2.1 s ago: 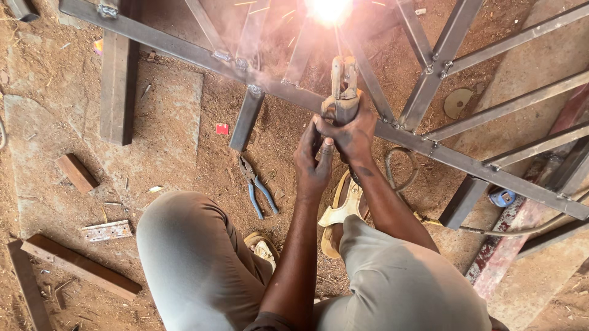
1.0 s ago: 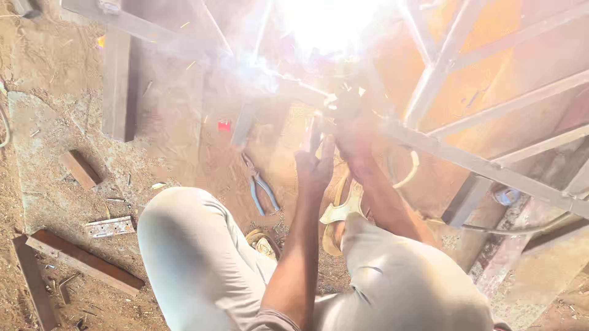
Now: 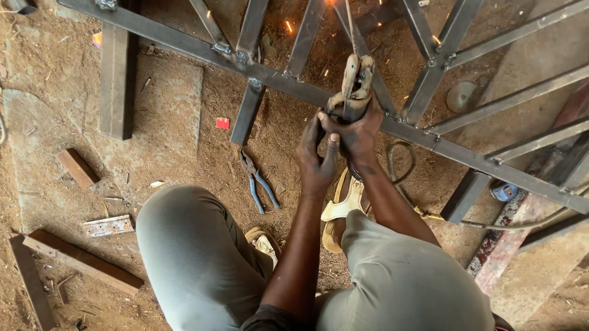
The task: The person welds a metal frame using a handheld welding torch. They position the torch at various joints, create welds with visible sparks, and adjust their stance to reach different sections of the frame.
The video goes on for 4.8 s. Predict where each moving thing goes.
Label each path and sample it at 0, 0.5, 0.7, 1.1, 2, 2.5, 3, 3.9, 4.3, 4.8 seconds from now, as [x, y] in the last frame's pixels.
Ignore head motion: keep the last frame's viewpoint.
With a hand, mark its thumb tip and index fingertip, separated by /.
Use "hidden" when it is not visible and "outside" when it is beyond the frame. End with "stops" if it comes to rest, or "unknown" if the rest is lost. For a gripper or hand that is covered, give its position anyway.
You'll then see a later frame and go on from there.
welding torch (electrode holder with rod): [354, 92] [408, 98] [440, 116] [440, 126] [443, 127] [443, 134] [440, 141] [437, 144] [434, 144] [432, 143]
left hand: [336, 135]/[320, 115] [385, 145]/[365, 124] [405, 156]/[393, 135] [397, 162]/[393, 143] [420, 183]/[415, 160] [431, 182]/[420, 173] [422, 192]/[408, 186] [416, 191]/[403, 188] [413, 192]/[400, 188] [412, 195]/[398, 184]
right hand: [321, 116]/[346, 88] [368, 127]/[400, 100] [390, 140]/[432, 113] [395, 148]/[428, 128] [415, 170]/[433, 122] [422, 179]/[439, 128] [419, 178]/[440, 133] [413, 178]/[435, 140] [411, 178]/[435, 141] [408, 178]/[440, 138]

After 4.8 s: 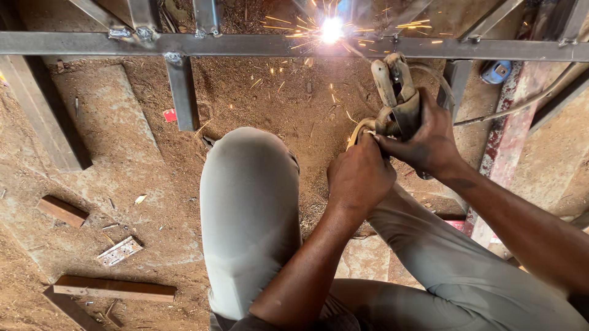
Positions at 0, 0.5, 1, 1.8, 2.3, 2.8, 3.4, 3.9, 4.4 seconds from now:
right hand: [377, 140]/[409, 93] [376, 141]/[403, 97] [375, 139]/[406, 96] [374, 139]/[405, 96] [374, 143]/[401, 106] [373, 143]/[402, 106] [372, 144]/[402, 107] [374, 147]/[401, 110] [375, 144]/[402, 104]

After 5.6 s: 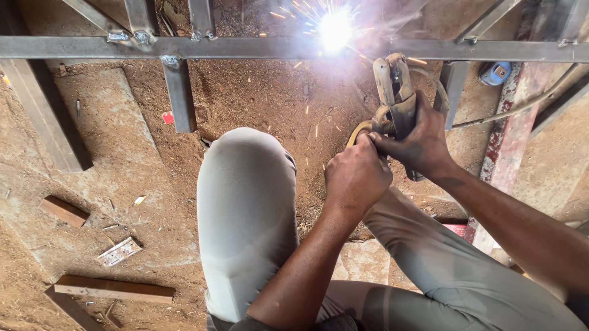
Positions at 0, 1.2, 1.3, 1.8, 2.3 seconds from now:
right hand: [372, 137]/[398, 103] [375, 130]/[405, 86] [375, 128]/[405, 85] [375, 129]/[402, 85] [377, 133]/[420, 91]

